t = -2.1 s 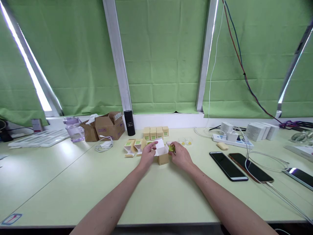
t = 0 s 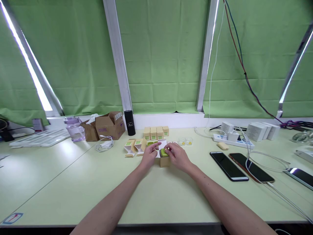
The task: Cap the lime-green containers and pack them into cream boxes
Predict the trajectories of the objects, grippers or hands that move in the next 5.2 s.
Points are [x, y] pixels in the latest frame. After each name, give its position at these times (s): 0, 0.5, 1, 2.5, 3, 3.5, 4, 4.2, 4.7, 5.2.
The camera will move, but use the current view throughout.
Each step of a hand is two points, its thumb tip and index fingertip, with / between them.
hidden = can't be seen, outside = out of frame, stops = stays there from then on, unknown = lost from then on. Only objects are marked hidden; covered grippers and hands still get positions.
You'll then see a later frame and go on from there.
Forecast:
left hand: [156, 155]/[161, 144] [156, 155]/[161, 144] [157, 155]/[161, 144] [159, 151]/[162, 144] [162, 151]/[161, 145] stops
right hand: [167, 151]/[165, 152] [167, 151]/[165, 154] [166, 152]/[164, 154] [175, 146]/[171, 145] [174, 148]/[171, 144] [173, 149]/[171, 144] [172, 149]/[170, 144] [170, 149]/[170, 144] [168, 150]/[168, 144] [168, 152]/[168, 144]

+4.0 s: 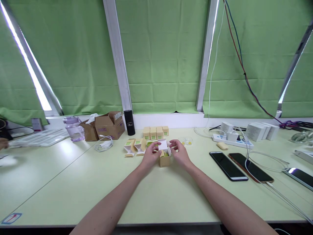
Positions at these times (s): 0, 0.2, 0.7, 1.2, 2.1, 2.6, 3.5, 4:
right hand: [171, 149]/[170, 144] [170, 149]/[169, 144] [167, 150]/[168, 144] [167, 151]/[168, 144] [168, 151]/[167, 144] [169, 151]/[167, 150] [170, 156]/[169, 155] [169, 155]/[168, 156]

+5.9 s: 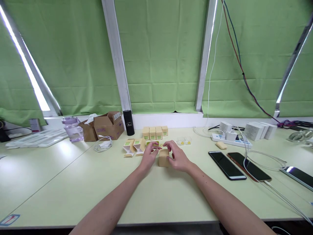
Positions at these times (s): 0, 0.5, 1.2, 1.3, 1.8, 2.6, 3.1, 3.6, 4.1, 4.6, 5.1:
small cream cardboard box: [164, 158] [165, 155] [165, 155] [165, 155] [169, 141] [167, 135] stops
left hand: [158, 149]/[158, 145] [156, 148]/[156, 146] [155, 149]/[156, 147] [155, 150]/[157, 147] [154, 152]/[157, 149] [158, 157]/[163, 157] [159, 157]/[164, 157] [160, 157]/[165, 157] [159, 157]/[164, 157] [156, 150]/[158, 150] [155, 146]/[155, 146]
right hand: [170, 158]/[164, 148] [173, 156]/[171, 152] [170, 152]/[169, 145] [167, 156]/[167, 146] [169, 145]/[173, 136] [170, 136]/[170, 131] [170, 141]/[168, 139] [169, 140]/[167, 137] [169, 149]/[166, 146] [168, 157]/[165, 154] [168, 158]/[165, 155]

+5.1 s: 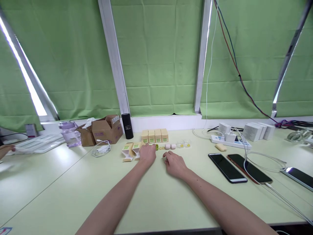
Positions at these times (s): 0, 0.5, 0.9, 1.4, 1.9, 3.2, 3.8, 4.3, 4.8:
lime-green container: [156, 147] [157, 147] [162, 152] [165, 152] [163, 152] [163, 152] [163, 152] [163, 154] [153, 148]
left hand: [154, 149]/[154, 149] [152, 150]/[154, 151] [155, 156]/[159, 159] [158, 156]/[158, 148] [159, 158]/[161, 149] [159, 149]/[160, 155] [158, 158]/[164, 147] [158, 158]/[166, 149] [154, 153]/[153, 144]
right hand: [167, 161]/[164, 159] [167, 162]/[164, 157] [166, 159]/[166, 149] [165, 157]/[165, 148] [164, 158]/[165, 147] [163, 158]/[164, 148] [165, 158]/[164, 149] [164, 158]/[164, 151] [169, 157]/[165, 153]

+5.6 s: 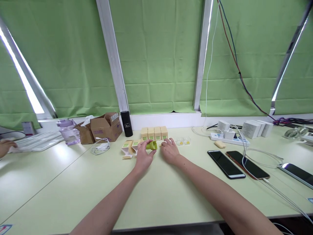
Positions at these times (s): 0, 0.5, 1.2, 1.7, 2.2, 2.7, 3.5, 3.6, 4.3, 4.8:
lime-green container: [153, 146] [154, 145] [157, 147] [160, 149] [161, 149] [162, 151] [163, 152] stops
small yellowish cap insert: [163, 144] [164, 145] [166, 146] [167, 147] [167, 146] [164, 151] hidden hidden hidden hidden
left hand: [154, 150]/[152, 142] [154, 150]/[152, 141] [158, 152]/[157, 143] [160, 154]/[160, 145] [161, 154]/[160, 145] [162, 156]/[163, 147] [163, 158]/[165, 148] stops
right hand: [166, 151]/[162, 150] [166, 160]/[161, 161] [167, 146]/[167, 146] [170, 143]/[169, 148] [168, 148]/[169, 147] [168, 152]/[164, 151] [169, 151]/[167, 154] [169, 152]/[167, 154] [169, 152]/[167, 155] [168, 152]/[166, 157]

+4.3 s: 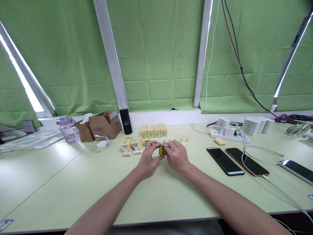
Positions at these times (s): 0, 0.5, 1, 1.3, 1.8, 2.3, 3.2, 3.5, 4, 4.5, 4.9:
left hand: [162, 155]/[164, 147] [162, 156]/[164, 147] [162, 155]/[163, 146] [161, 153]/[161, 145] [162, 154]/[161, 144] [159, 147]/[160, 147] [163, 149]/[162, 151] stops
right hand: [168, 149]/[165, 153] [167, 149]/[165, 154] [167, 149]/[162, 149] [168, 152]/[161, 146] stops

